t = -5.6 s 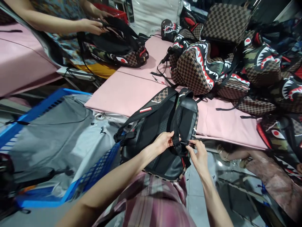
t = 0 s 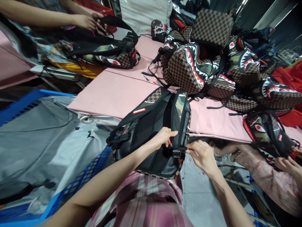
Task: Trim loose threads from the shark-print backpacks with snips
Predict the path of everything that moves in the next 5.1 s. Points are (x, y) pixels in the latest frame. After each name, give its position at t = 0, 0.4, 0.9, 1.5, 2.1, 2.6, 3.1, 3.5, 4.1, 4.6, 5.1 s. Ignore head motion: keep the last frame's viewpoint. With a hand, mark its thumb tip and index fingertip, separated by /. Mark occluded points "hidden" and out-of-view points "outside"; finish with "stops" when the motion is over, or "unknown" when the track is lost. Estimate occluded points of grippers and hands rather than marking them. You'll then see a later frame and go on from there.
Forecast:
small black thread snips: (187, 149) (185, 149) (180, 150) (179, 152) (182, 157) (208, 148) (195, 153) (193, 153) (190, 155) (188, 157) (186, 149)
left hand: (180, 132)/(174, 139) (180, 133)/(175, 140) (171, 127)/(169, 132) (167, 140)/(165, 140) (168, 138)/(169, 132) (172, 139)/(174, 134) (178, 141)/(178, 136) (179, 141)/(179, 137) (179, 141)/(179, 137) (178, 141)/(178, 136) (173, 141)/(175, 138)
right hand: (187, 150)/(186, 149) (182, 149)/(181, 147) (176, 151)/(175, 146) (178, 149)/(175, 148) (179, 153)/(179, 149) (197, 145)/(196, 153) (196, 155)/(196, 152) (195, 154)/(195, 155) (194, 157)/(192, 156) (192, 156)/(189, 156) (187, 151)/(186, 148)

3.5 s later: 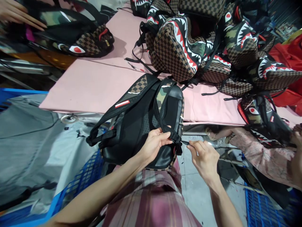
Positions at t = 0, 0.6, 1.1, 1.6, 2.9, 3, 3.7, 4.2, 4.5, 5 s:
small black thread snips: (187, 144) (184, 146) (182, 148) (180, 140) hidden hidden (169, 130) (167, 131) (165, 130) (171, 131)
right hand: (190, 145)/(189, 145) (188, 148)/(187, 146) (186, 147)/(184, 147) (180, 142)/(180, 139) unknown

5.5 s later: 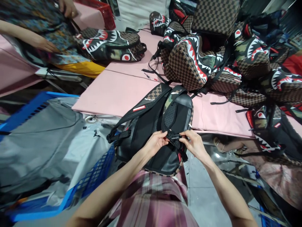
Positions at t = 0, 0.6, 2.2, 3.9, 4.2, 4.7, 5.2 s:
shark-print backpack with black padded back: (155, 129) (156, 130) (156, 128) (154, 131) (155, 133) (163, 132) (163, 131)
small black thread snips: (177, 137) (176, 136) (201, 141) hidden (205, 139) (208, 147) (209, 148)
left hand: (168, 133)/(168, 134) (168, 133)/(170, 131) (176, 135)/(173, 130) (189, 145)/(194, 146) (185, 137)/(185, 137) (193, 141)/(191, 141) (193, 142)/(192, 143)
right hand: (180, 138)/(179, 136) (178, 137)/(178, 135) (190, 139)/(187, 138) unknown

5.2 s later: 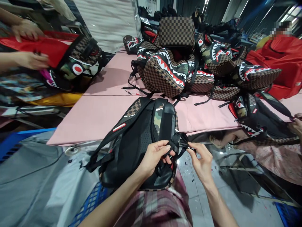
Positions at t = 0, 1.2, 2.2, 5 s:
shark-print backpack with black padded back: (141, 144) (142, 144) (140, 142) (155, 135)
small black thread snips: (190, 148) (200, 145) (213, 148) (201, 173)
left hand: (172, 146)/(173, 148) (185, 150)/(184, 147) (179, 198)/(187, 198) (134, 157)/(135, 157)
right hand: (188, 149)/(186, 145) (190, 144)/(189, 146) (210, 152)/(212, 148) (193, 169)/(190, 175)

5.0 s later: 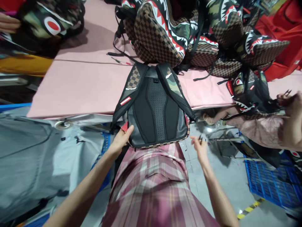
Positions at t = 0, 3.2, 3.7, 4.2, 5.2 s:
shark-print backpack with black padded back: (156, 107) (158, 105) (158, 110) (157, 106) (152, 112)
small black thread snips: (200, 139) (200, 121) (200, 121) (199, 121) (193, 111)
left hand: (136, 127)/(136, 127) (192, 134)/(192, 127) (190, 156)/(194, 150) (165, 146)/(167, 145) (141, 115)/(146, 111)
right hand: (193, 136)/(190, 141) (193, 120)/(194, 123) (193, 120)/(194, 123) (193, 119)/(194, 123) (180, 110)/(179, 109)

